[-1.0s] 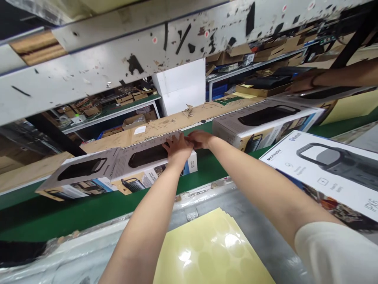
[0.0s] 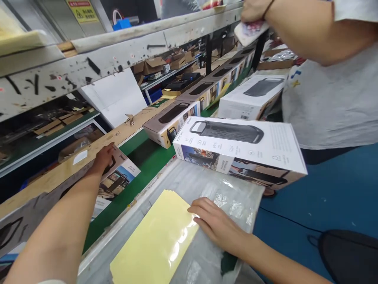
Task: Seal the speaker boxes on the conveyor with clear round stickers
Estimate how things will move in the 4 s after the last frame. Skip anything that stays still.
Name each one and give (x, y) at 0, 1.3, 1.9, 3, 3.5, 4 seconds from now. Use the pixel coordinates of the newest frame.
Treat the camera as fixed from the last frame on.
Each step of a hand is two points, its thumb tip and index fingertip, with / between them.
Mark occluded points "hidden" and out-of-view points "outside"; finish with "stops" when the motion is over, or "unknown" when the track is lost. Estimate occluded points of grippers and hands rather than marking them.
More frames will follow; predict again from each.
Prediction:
speaker box with yellow and blue side: (97, 188) (82, 206) stops
stack of yellow sticker sheets: (157, 241) (167, 240) (168, 238) (155, 245) (164, 233) (169, 238)
clear round sticker: hidden hidden hidden hidden (129, 261) (139, 179)
left hand: (112, 148)/(115, 146) (135, 275)/(144, 259) (139, 276)/(147, 262) unknown
right hand: (197, 216)/(188, 213) (165, 273)/(161, 283) (163, 270)/(161, 283) (148, 245)/(129, 272) (154, 250)/(135, 269) (155, 202)/(143, 176)

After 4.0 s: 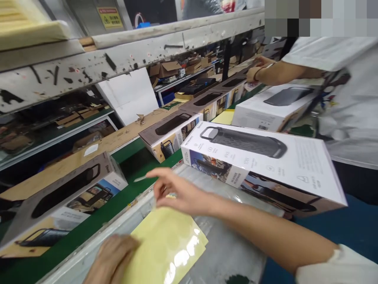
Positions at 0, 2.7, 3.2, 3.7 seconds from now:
speaker box with yellow and blue side: (171, 133) (151, 146) (137, 157) (139, 160)
clear round sticker: (141, 179) (136, 129) (153, 124) (159, 124)
left hand: (134, 239)/(142, 230) (132, 157)/(136, 152) (155, 141)/(155, 135) (156, 135)/(164, 133)
right hand: (155, 206)/(145, 177) (138, 148)/(136, 143) (153, 125)/(155, 123) (161, 131)/(161, 125)

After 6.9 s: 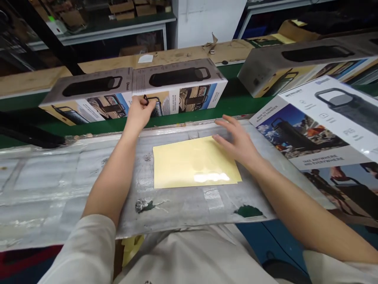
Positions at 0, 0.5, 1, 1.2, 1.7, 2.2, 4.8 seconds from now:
speaker box with yellow and blue side: (178, 88) (175, 89) (162, 82) stops
left hand: (153, 103)/(148, 105) (146, 106)/(137, 100) (185, 157)/(191, 156) (185, 159)/(191, 160) (185, 159)/(193, 167) (178, 158)/(180, 155) unknown
right hand: (213, 137)/(213, 123) (202, 177)/(193, 177) (200, 174)/(195, 181) (198, 175)/(197, 183) (206, 177)/(200, 181) (202, 163)/(188, 152) (206, 158)/(194, 147)

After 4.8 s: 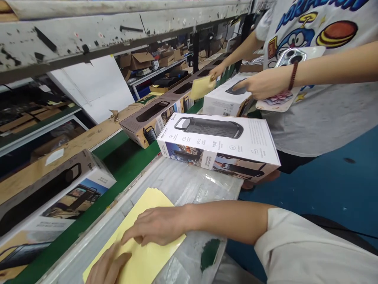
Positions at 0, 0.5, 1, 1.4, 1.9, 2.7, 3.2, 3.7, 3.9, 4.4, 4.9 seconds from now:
large white speaker box: (217, 146) (217, 146) (225, 140) (221, 149) (221, 148) (216, 150) (219, 144) (218, 145) (218, 145) (217, 146) (223, 146)
stack of yellow sticker sheets: (139, 241) (147, 242) (159, 224) stops
clear round sticker: hidden (125, 191) (170, 151) (158, 115) (150, 117) (141, 121) (207, 101) (203, 105) (203, 105) (202, 108) hidden
right hand: (142, 240)/(120, 244) (144, 209)/(127, 193) (185, 164)/(170, 147) (166, 129)/(161, 114) (161, 131)/(152, 117) (164, 130)/(146, 122) (208, 107)/(214, 104) (206, 112)/(205, 105) (205, 111)/(202, 103) (210, 110)/(203, 107) (200, 119)/(203, 112)

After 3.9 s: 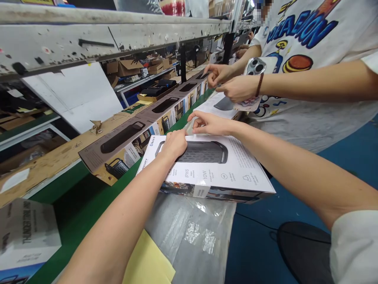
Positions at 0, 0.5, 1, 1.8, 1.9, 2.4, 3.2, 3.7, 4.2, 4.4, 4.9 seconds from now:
large white speaker box: (207, 166) (206, 166) (212, 167) (199, 165) stops
stack of yellow sticker sheets: (145, 263) (145, 263) (145, 263) outside outside outside outside outside outside outside outside
left hand: (181, 137)/(188, 137) (181, 137)/(187, 137) (174, 152)/(180, 142) outside outside outside outside outside/(112, 283) outside outside/(119, 281) outside/(141, 271)
right hand: (191, 133)/(188, 124) (196, 130)/(189, 126) (186, 140)/(190, 131) unknown

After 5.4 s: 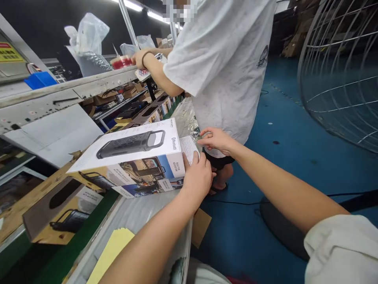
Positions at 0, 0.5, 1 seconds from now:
right hand: (194, 143)/(200, 136) (190, 146)/(195, 138) (193, 148)/(196, 142)

